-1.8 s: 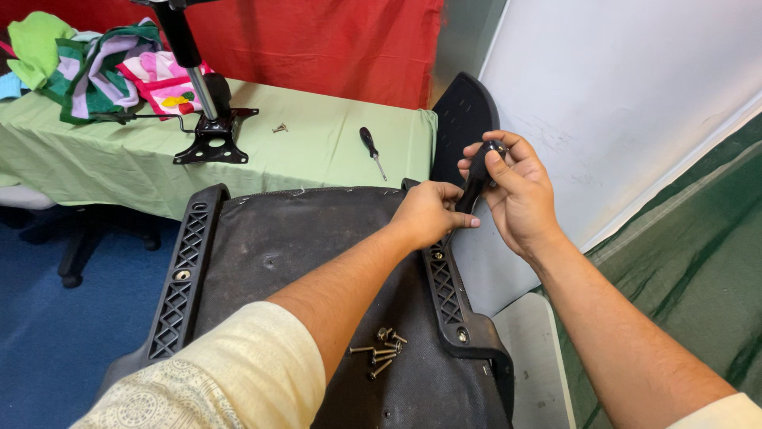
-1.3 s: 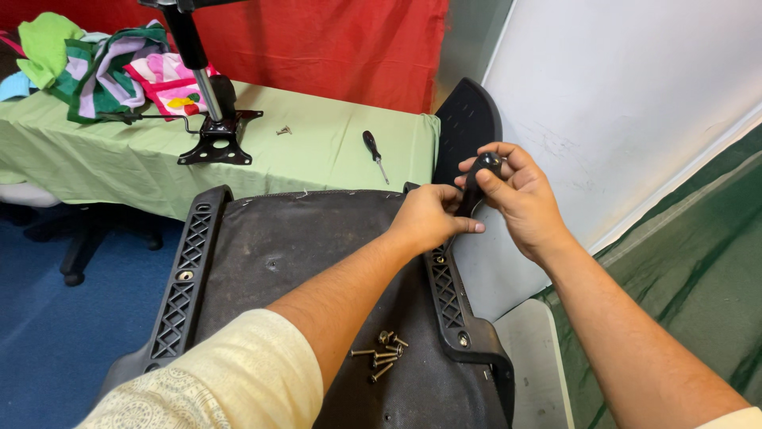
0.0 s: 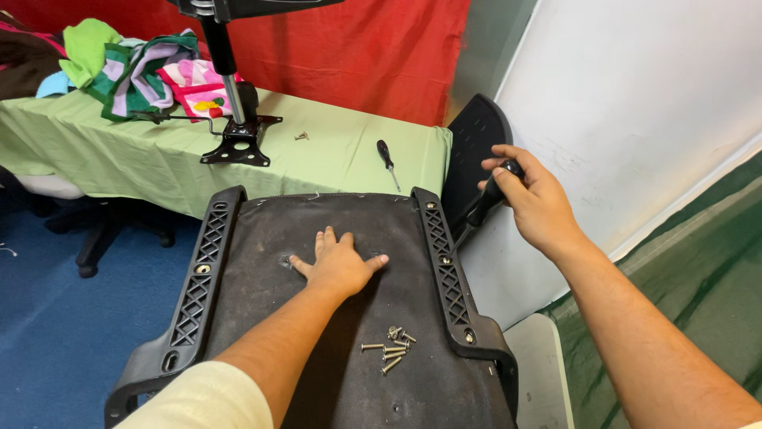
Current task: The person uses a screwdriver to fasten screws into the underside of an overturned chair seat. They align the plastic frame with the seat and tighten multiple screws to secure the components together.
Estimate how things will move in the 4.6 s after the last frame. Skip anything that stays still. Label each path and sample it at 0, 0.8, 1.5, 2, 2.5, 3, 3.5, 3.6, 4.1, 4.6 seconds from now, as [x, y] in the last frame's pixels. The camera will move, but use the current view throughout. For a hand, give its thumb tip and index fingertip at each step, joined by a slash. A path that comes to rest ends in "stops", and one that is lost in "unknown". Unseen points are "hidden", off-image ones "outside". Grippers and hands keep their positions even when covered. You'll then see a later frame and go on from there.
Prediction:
large black-handled screwdriver: [479, 211] [487, 216] [488, 236] [483, 241] [492, 237] [488, 233] [495, 233] [494, 233] [498, 236] [498, 237]
left hand: [388, 264]/[350, 239] [383, 280]/[355, 234] [383, 292]/[371, 241] [420, 261]/[417, 242] [507, 264]/[501, 232] [500, 252]/[500, 227] [499, 251]/[511, 212] [500, 251]/[512, 219] [502, 258]/[501, 216] [507, 261]/[504, 228]
right hand: [497, 167]/[491, 145] [498, 172]/[504, 164] [488, 193]/[507, 190] [493, 194]/[503, 175] [490, 193]/[514, 202] [493, 220]/[516, 193] [501, 212]/[503, 187] [497, 210]/[511, 189] [502, 219]/[501, 197] [490, 206]/[521, 220]

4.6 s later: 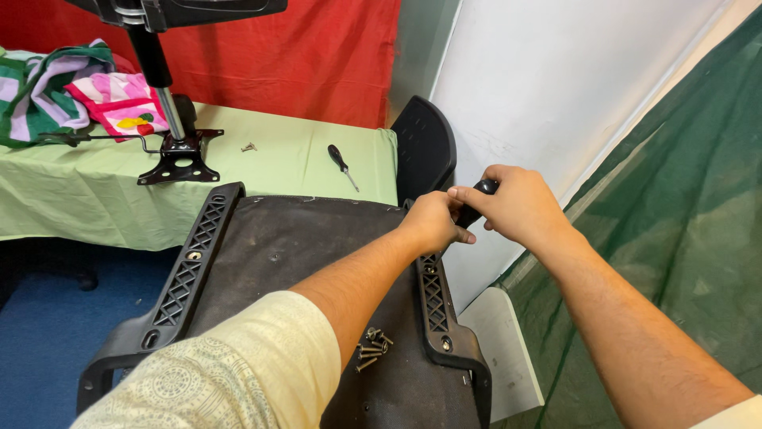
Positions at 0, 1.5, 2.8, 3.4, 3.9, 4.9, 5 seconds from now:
left hand: [471, 243]/[464, 215] [468, 234]/[463, 218] [466, 234]/[459, 218] [463, 238]/[460, 223] [474, 240]/[461, 223] [471, 228]/[460, 212] [470, 226]/[459, 215]
right hand: [454, 193]/[481, 203] [455, 198]/[456, 164] [477, 198]/[462, 174] [477, 202]/[466, 182] [468, 200]/[472, 180] [458, 192]/[461, 172] [466, 190]/[458, 166]

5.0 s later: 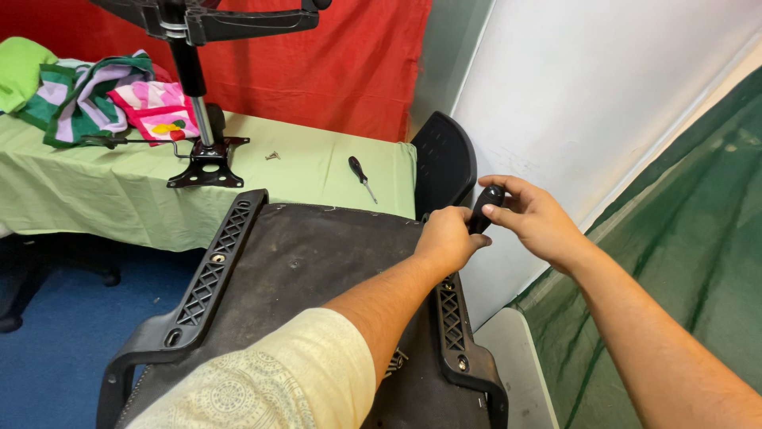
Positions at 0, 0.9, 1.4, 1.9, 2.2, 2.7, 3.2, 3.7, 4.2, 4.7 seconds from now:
left hand: [487, 243]/[476, 232] [481, 256]/[470, 236] [471, 254]/[467, 234] [476, 254]/[472, 234] [477, 255]/[474, 237] [488, 256]/[474, 235] [483, 250]/[473, 242] [484, 245]/[473, 232] stops

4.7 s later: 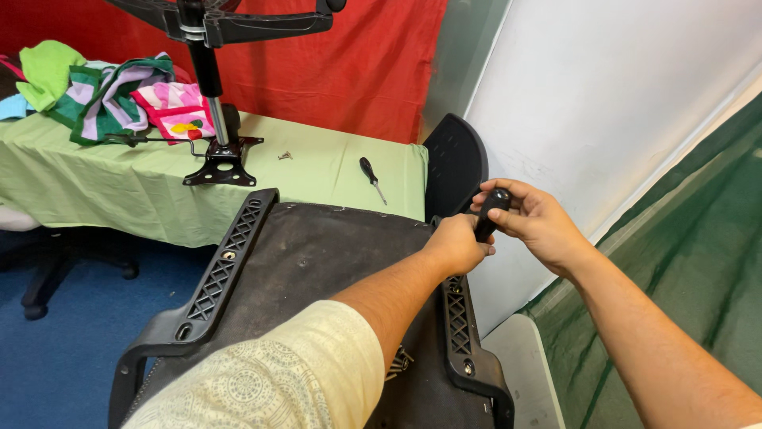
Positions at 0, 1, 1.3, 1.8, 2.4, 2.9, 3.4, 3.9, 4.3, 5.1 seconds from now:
right hand: [493, 212]/[482, 187] [495, 203]/[484, 184] [490, 212]/[496, 194] [488, 214]/[480, 191] [476, 208]/[479, 189] [487, 209]/[480, 192] [488, 214]/[477, 186] [487, 203]/[489, 189] [484, 210]/[482, 189] [494, 215]/[492, 190]

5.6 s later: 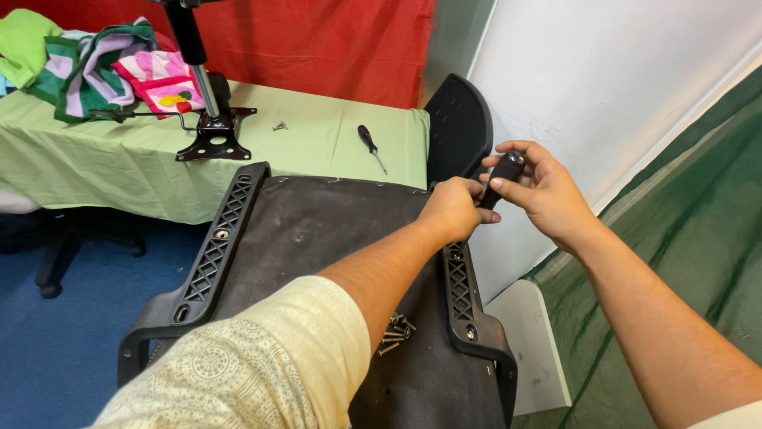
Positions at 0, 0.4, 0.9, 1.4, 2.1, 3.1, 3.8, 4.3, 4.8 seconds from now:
large black-handled screwdriver: [487, 201] [488, 199] [485, 199] [484, 204] [480, 202] [545, 285] [536, 365] [506, 376] [484, 390]
left hand: [499, 220]/[488, 205] [499, 223]/[491, 207] [498, 219]/[487, 213] [497, 226]/[489, 215] [491, 225]/[485, 214] [457, 329]/[459, 295] [452, 357]/[449, 312] [376, 343]/[365, 315] [354, 372]/[336, 340]
right hand: [496, 179]/[497, 150] [490, 173]/[492, 150] [502, 172]/[495, 137] [485, 180]/[492, 161] [476, 177]/[481, 154] [587, 220]/[575, 227] [511, 300]/[520, 298] [455, 335]/[463, 320] [421, 353]/[426, 341]

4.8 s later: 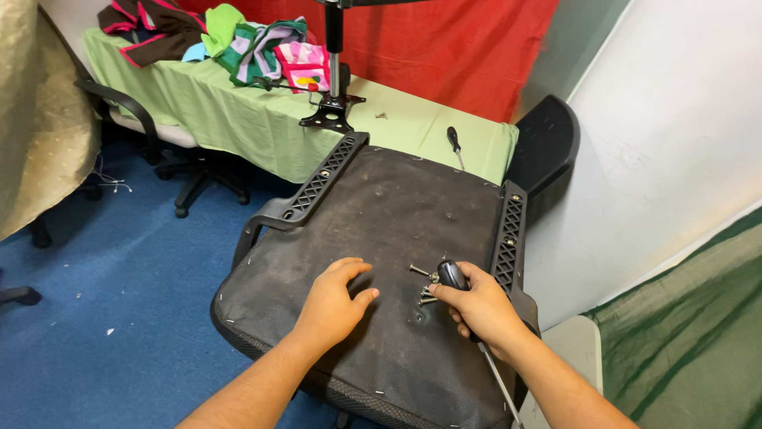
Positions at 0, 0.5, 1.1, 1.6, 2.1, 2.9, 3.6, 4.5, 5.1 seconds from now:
large black-handled screwdriver: [477, 336] [464, 329] [462, 366] [450, 346] [449, 322] [349, 271] [343, 249] [335, 259] [361, 246]
long metal screw: [419, 271] [419, 271] [419, 271] [407, 281] [393, 266] [310, 242] hidden hidden hidden
black plastic lattice armrest: [307, 195] [307, 195] [307, 195] [307, 195] [307, 195] [307, 195] [315, 207] stops
left hand: [373, 292]/[367, 266] [323, 256]/[321, 239] [355, 268]/[364, 257] [394, 278]/[403, 270] [393, 265]/[384, 264] [306, 237]/[312, 241] [281, 248]/[279, 215] [289, 250]/[289, 222] [308, 255]/[283, 206]
right hand: [431, 288]/[438, 285] [433, 277]/[443, 277] [450, 310]/[460, 303] [421, 289]/[431, 289] [408, 278]/[416, 273] [308, 240]/[314, 242] [324, 240]/[330, 235] [317, 245]/[323, 237] [344, 234]/[351, 226]

